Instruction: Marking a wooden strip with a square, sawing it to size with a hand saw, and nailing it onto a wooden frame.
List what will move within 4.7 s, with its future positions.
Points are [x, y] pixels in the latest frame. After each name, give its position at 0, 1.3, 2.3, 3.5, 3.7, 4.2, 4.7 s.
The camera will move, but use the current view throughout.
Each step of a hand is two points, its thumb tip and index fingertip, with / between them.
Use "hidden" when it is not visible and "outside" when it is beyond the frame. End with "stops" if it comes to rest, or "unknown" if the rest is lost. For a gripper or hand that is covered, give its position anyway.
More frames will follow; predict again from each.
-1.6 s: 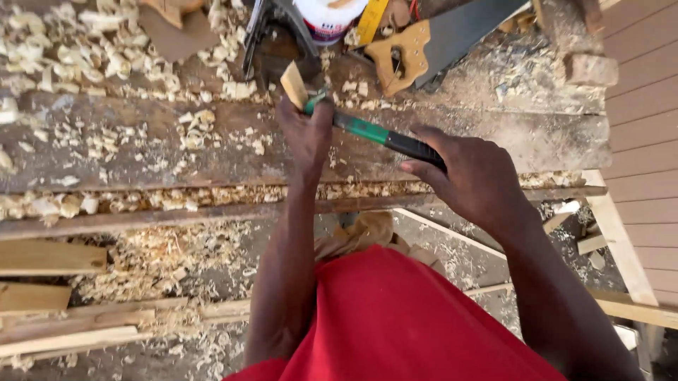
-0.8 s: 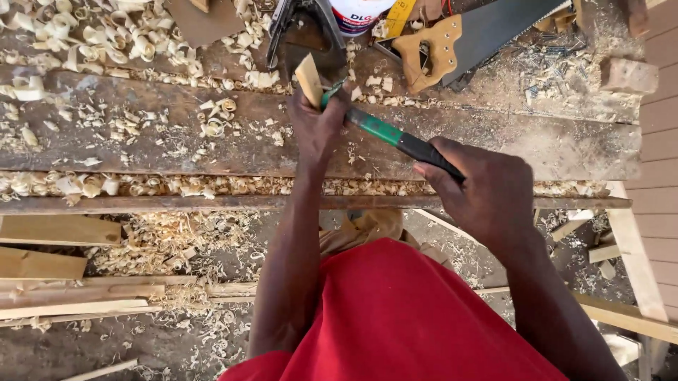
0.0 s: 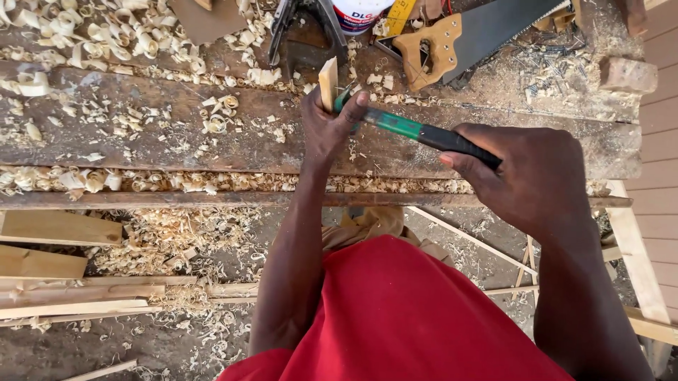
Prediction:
short wooden strip: [328, 89] [303, 79] [287, 77] [289, 87] [303, 78] [305, 80] [298, 73]
green and black claw hammer: [408, 128] [378, 127] [379, 120] [372, 126] [381, 123] [386, 120] [450, 112]
left hand: [365, 92]/[354, 118] [340, 81]/[336, 110] [328, 75]/[317, 85] [324, 83]/[317, 86] [342, 79]/[330, 88] [351, 81]/[339, 91] [299, 83]/[314, 85]
right hand: [447, 156]/[453, 127] [410, 155]/[418, 142] [414, 170]/[441, 77] [422, 159]/[427, 147] [401, 158]/[421, 137] [426, 156]/[431, 129] [450, 163]/[459, 152]

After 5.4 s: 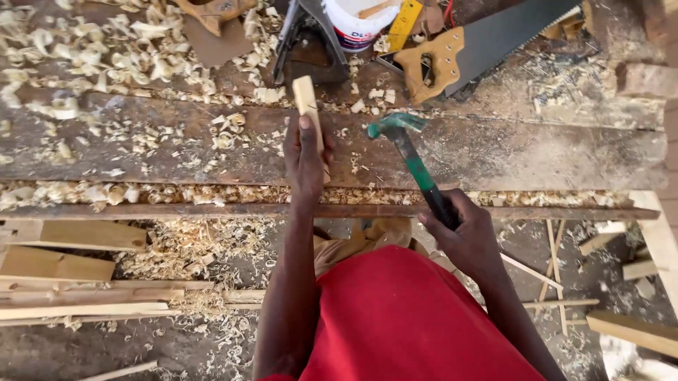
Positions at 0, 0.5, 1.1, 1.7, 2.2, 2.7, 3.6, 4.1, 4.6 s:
short wooden strip: [309, 111] [340, 128] [376, 135] [339, 135] [329, 125] [324, 82] [312, 126] [306, 147] [331, 157]
green and black claw hammer: [418, 173] [408, 172] [451, 166] [410, 205] [408, 201] [389, 178] [341, 165] [420, 179] [487, 178]
left hand: [301, 121]/[323, 121] [338, 144]/[344, 140] [379, 150]/[371, 145] [333, 128]/[334, 140] [320, 132]/[313, 140] [325, 89]/[310, 91] unknown
right hand: [421, 215]/[431, 209] [428, 213]/[438, 197] [453, 205]/[468, 187] [404, 275]/[411, 234] [400, 253]/[410, 235] [384, 234]/[393, 220] [351, 215]/[354, 209] [417, 210]/[417, 219] [471, 196]/[466, 207]

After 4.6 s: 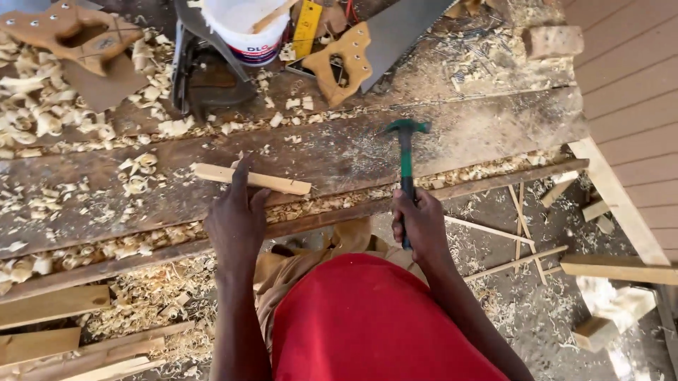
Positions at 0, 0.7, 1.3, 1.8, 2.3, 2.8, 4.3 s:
short wooden strip: [252, 179] [321, 154] [305, 153] [305, 153] [305, 153] [305, 153] [301, 160]
green and black claw hammer: [406, 171] [403, 135] [403, 135] [403, 135] [425, 126] [443, 133] [356, 186]
left hand: [268, 190]/[251, 167] [332, 162]/[323, 144] [338, 174]/[333, 164] [315, 192]/[318, 188] [253, 184]/[254, 177] [245, 183]/[245, 176] [258, 160]/[265, 161]
right hand: [397, 191]/[396, 202] [459, 108]/[457, 108] [409, 124]/[407, 122] [340, 189]/[341, 175] [385, 166]/[403, 150] [425, 164]/[441, 153] [367, 213]/[368, 226]

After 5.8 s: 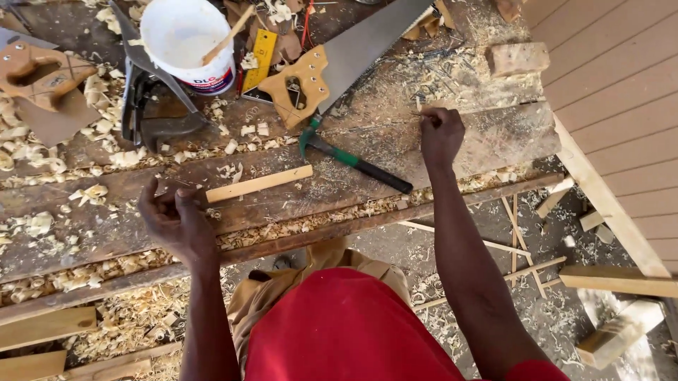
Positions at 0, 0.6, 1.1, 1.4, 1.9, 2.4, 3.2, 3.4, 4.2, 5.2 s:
short wooden strip: [256, 184] [256, 184] [256, 184] [257, 184] [253, 187] [253, 190] [257, 192] [256, 190] [266, 179] [269, 178]
green and black claw hammer: [351, 160] [351, 160] [341, 160] [337, 164] [249, 221] [238, 216] stops
small nail: hidden [298, 216] hidden hidden hidden [215, 193] [221, 192] [222, 191] [234, 182] hidden
left hand: [180, 193]/[156, 181] [293, 218]/[292, 210] [201, 209]/[207, 206] [207, 193]/[212, 190] [204, 194]/[213, 191] [206, 194]/[209, 191] [211, 198]/[212, 201] [225, 200]/[215, 196] [227, 197]/[227, 193] [225, 202]/[222, 186]
right hand: [424, 122]/[425, 117] [303, 221]/[303, 214] [357, 180]/[363, 162] [349, 191]/[355, 178] [264, 253]/[251, 214] [260, 249]/[236, 221] [266, 242]/[242, 213] [267, 247]/[249, 216] [268, 248]/[250, 216] [265, 244]/[253, 212]

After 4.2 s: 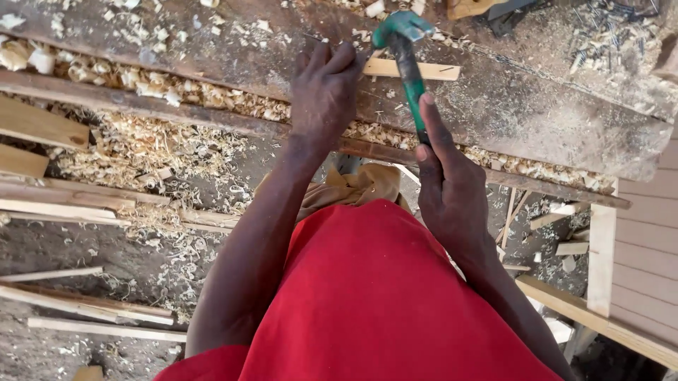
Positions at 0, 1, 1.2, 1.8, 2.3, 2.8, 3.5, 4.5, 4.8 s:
short wooden strip: [398, 69] [409, 68] [400, 60] [373, 64] [318, 75] [319, 91] [357, 66] [329, 70] [330, 60]
green and black claw hammer: [414, 95] [410, 94] [483, 99] [531, 116] stops
left hand: [352, 68]/[357, 64] [355, 73]/[364, 51] [337, 74]/[362, 41] [334, 59]/[344, 48] [307, 76]/[325, 44] [301, 91]/[308, 35] [357, 62]/[363, 2] [309, 66]/[321, 19] [317, 54]/[335, 4]
right hand: [421, 150]/[428, 104] [417, 145]/[424, 100] [472, 142]/[494, 108] [399, 97]/[412, 58] outside outside outside outside [502, 13]/outside

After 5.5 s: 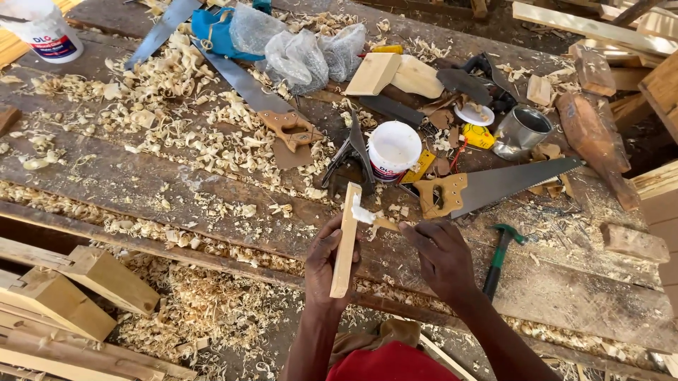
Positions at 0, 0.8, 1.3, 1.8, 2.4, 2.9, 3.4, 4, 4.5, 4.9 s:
short wooden strip: [345, 240] [316, 245] [323, 253] [313, 271] [307, 280] [334, 264] [352, 260] [349, 265] stops
thin wooden glue stick: [381, 222] [350, 240] hidden hidden [410, 155] [424, 181] [393, 211] [390, 229] [395, 226] [393, 239]
left hand: [337, 235]/[348, 214] [309, 245]/[317, 226] [310, 252]/[319, 234] [306, 270]/[315, 246] [298, 282]/[308, 255] [328, 262]/[337, 239] [343, 262]/[351, 235] [340, 269]/[346, 239] stops
right hand: [419, 236]/[400, 224] [396, 258]/[374, 241] [415, 134]/[404, 137] [398, 153]/[396, 153] [431, 158]/[424, 153] [447, 206]/[436, 185] [431, 234]/[415, 217] [430, 250]/[414, 231] [429, 254]/[418, 234] [422, 265]/[411, 245]

